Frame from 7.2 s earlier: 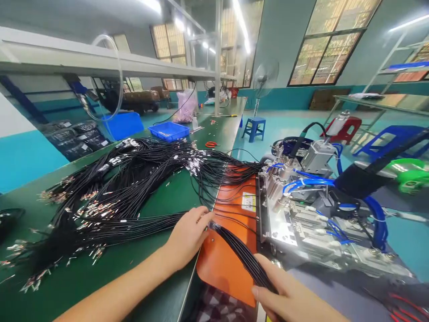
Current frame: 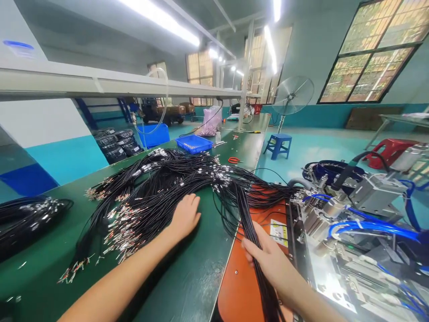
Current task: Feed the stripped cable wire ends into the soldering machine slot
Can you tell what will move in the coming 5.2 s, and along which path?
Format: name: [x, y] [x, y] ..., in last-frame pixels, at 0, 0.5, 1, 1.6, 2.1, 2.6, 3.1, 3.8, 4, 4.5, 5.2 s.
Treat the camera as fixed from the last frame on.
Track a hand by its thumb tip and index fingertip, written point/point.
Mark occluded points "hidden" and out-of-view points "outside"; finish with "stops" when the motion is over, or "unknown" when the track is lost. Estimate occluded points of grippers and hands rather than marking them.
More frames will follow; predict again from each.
bundle of black cables: [231, 182] [235, 200] [244, 186] [220, 189] [231, 201] [236, 209] [229, 209] [226, 212] [222, 215] [229, 214] [229, 214]
single black cable with stripped wire ends: hidden hidden hidden hidden hidden hidden hidden hidden hidden [249, 293] [320, 307]
left hand: [203, 213]/[203, 202] [201, 201]/[201, 194] [193, 176]/[190, 171] [186, 196]/[183, 191] [234, 234]/[230, 210] [239, 255]/[229, 262] [227, 241]/[227, 240] [244, 266]/[247, 264] [237, 272]/[232, 276] [245, 271]/[240, 272] outside

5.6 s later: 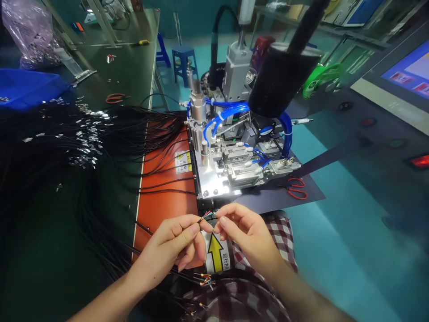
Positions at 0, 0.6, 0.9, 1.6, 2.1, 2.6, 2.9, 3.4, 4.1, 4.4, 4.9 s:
single black cable with stripped wire ends: [191, 224] [193, 227] [193, 225] [195, 229] [194, 231] [194, 232] [195, 233] [198, 242] [211, 238] [207, 235] [208, 232]
left hand: [203, 225]/[214, 233] [208, 228]/[214, 233] [205, 225]/[212, 233] [208, 230]/[214, 233] [207, 232]/[208, 238] [209, 232]/[205, 240] [208, 234]/[211, 222] [212, 234]/[209, 235] [223, 223]/[226, 228] [219, 217]/[222, 226] [217, 217]/[221, 217]
right hand: [219, 218]/[218, 218] [217, 221]/[211, 218] [219, 224]/[211, 215] [217, 226]/[215, 225] [217, 223]/[220, 231] [209, 230]/[211, 233] [210, 229]/[212, 237] [212, 238]/[214, 246] [225, 229]/[228, 237] stops

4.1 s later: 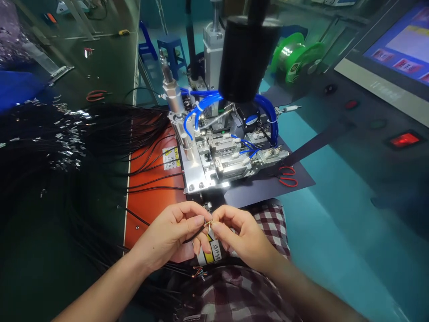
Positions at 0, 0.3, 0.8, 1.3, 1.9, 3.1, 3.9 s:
single black cable with stripped wire ends: [196, 233] [193, 229] [194, 226] stops
left hand: [207, 217]/[211, 221] [204, 211]/[208, 219] [202, 212]/[207, 211] [203, 224]/[204, 229] [199, 225]/[200, 231] [201, 221]/[202, 225] [206, 220]/[199, 226]
right hand: [210, 223]/[214, 230] [209, 221]/[213, 230] [212, 222]/[212, 231] [210, 212]/[203, 204] [202, 217]/[203, 217] [204, 214]/[206, 221] [204, 221]/[208, 224]

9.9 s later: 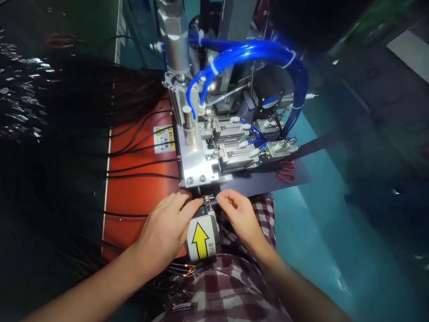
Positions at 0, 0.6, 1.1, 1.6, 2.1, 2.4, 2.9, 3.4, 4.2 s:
single black cable with stripped wire ends: [188, 205] [187, 204] [186, 202] [186, 202] [187, 202] [186, 203] [180, 208] [172, 208] [172, 208]
left hand: [193, 211]/[202, 201] [190, 211]/[201, 200] [191, 213]/[201, 201] [193, 215]/[202, 200] [192, 212]/[203, 199] [194, 212]/[203, 200] [172, 225]/[184, 206] [167, 233]/[175, 208] [153, 273]/[170, 277]
right hand: [214, 196]/[215, 203] [213, 196]/[216, 203] [212, 190]/[213, 201] [212, 189]/[213, 200] [212, 188]/[213, 199] [212, 188]/[212, 200] [211, 191]/[212, 201] [227, 191]/[220, 203] [240, 200]/[237, 213]

